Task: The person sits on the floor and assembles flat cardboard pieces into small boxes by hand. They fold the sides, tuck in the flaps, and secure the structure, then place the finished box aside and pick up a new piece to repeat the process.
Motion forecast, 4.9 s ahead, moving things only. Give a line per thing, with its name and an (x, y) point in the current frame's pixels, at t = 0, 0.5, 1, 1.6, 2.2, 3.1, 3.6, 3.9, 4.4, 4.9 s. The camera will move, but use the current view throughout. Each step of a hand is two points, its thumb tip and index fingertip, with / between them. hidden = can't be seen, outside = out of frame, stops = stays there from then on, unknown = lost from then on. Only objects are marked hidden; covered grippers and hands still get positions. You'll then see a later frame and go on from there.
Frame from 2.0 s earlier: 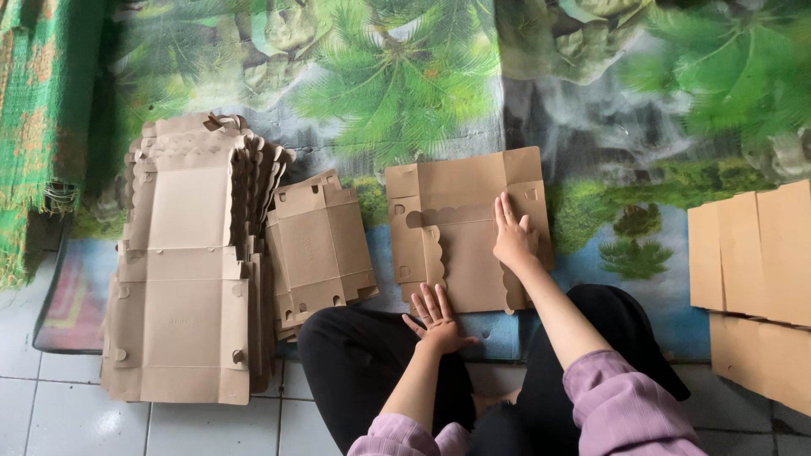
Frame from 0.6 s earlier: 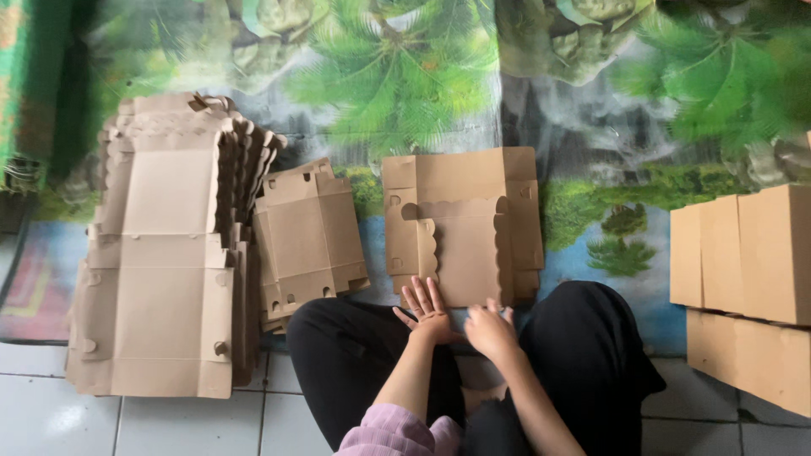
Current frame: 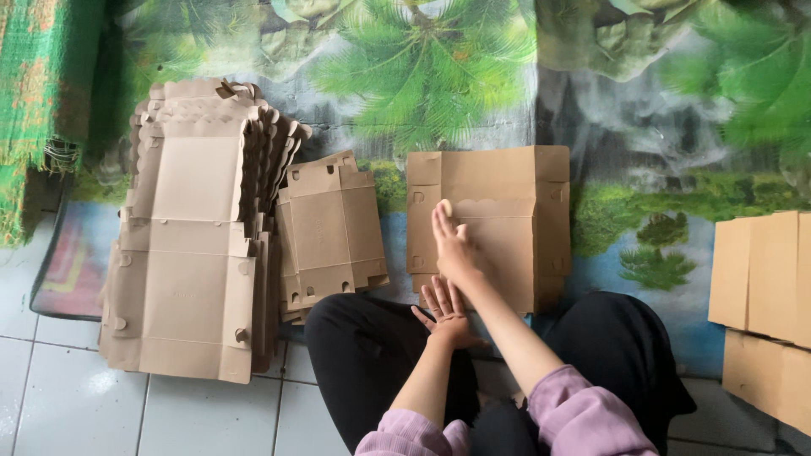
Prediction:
left hand: (491, 342)/(450, 284) (493, 347)/(450, 283) (491, 346)/(449, 282) (493, 348)/(448, 283) (493, 347)/(450, 282) (499, 301)/(495, 270) (459, 269)/(434, 241) stops
right hand: (449, 256)/(435, 216) (459, 238)/(445, 211) (454, 228)/(444, 202) (457, 278)/(449, 240) (500, 263)/(483, 245) (528, 255)/(519, 234) (527, 224)/(531, 189) (531, 219)/(516, 190) (516, 256)/(507, 221) (436, 251)/(427, 220)

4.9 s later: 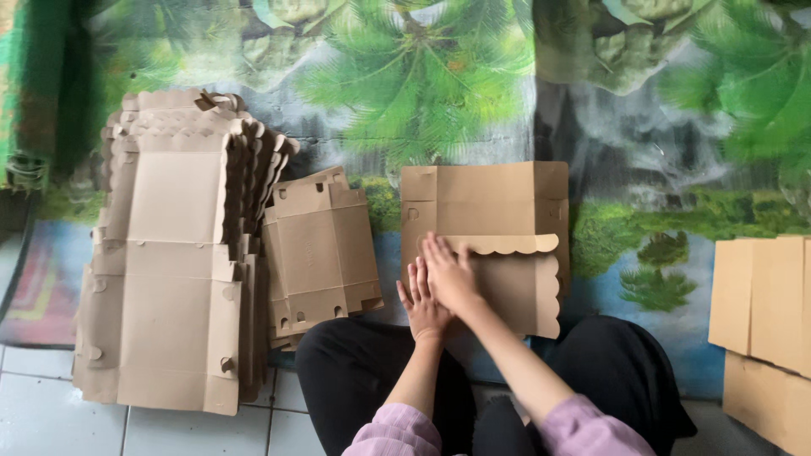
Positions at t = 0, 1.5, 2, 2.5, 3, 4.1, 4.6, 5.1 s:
brown cardboard box blank with scalloped lid: (484, 244) (480, 252) (590, 326) (511, 227) (483, 244) (477, 246) stops
left hand: (452, 295)/(431, 267) (450, 294)/(422, 264) (375, 304)/(377, 297) (382, 326)/(407, 304) (424, 319)/(409, 304) (490, 376)/(462, 338) (477, 355)/(447, 323) (504, 389)/(501, 347)
right hand: (432, 274)/(423, 242) (518, 311)/(538, 289) (722, 432)/(765, 408) (729, 145)/(770, 110) (559, 312)/(580, 288) (493, 350)/(515, 318) (513, 323)/(524, 301) (505, 348)/(507, 315)

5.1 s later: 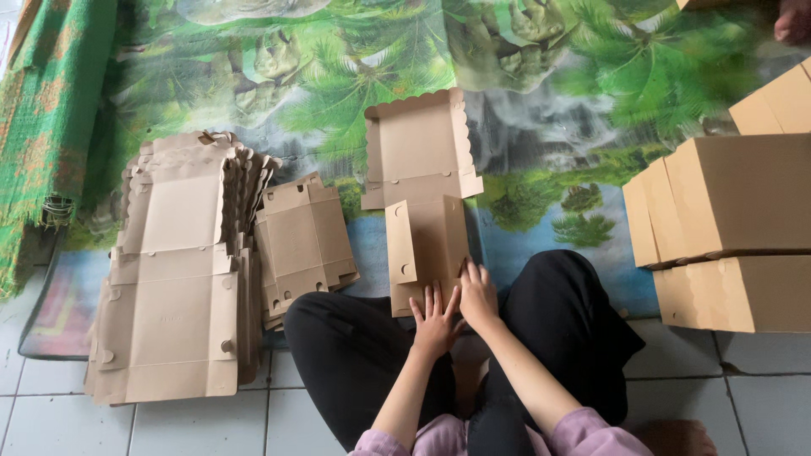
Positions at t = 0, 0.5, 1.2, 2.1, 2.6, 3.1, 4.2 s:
right hand: (466, 293)/(463, 264) (468, 287)/(460, 254) (468, 242)/(458, 218) (463, 273)/(457, 251) (469, 303)/(462, 282) (471, 318)/(463, 296) (470, 317)/(461, 286)

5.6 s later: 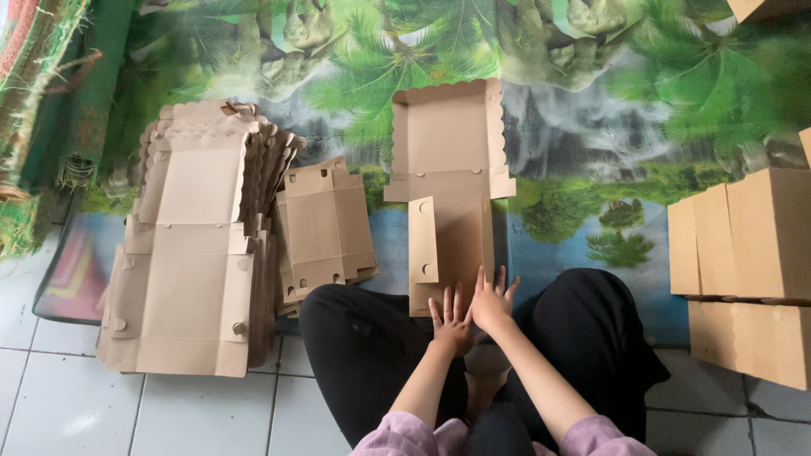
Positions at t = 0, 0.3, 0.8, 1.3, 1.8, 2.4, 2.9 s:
left hand: (488, 333)/(475, 297) (489, 335)/(474, 303) (489, 333)/(476, 298) (489, 334)/(479, 295) (487, 335)/(478, 294) (492, 339)/(478, 299) (436, 317)/(452, 305)
right hand: (481, 302)/(483, 268) (473, 311)/(464, 287) (483, 294)/(480, 261) (481, 261)/(482, 228) (479, 243)/(478, 209) (485, 316)/(483, 280) (492, 335)/(488, 296)

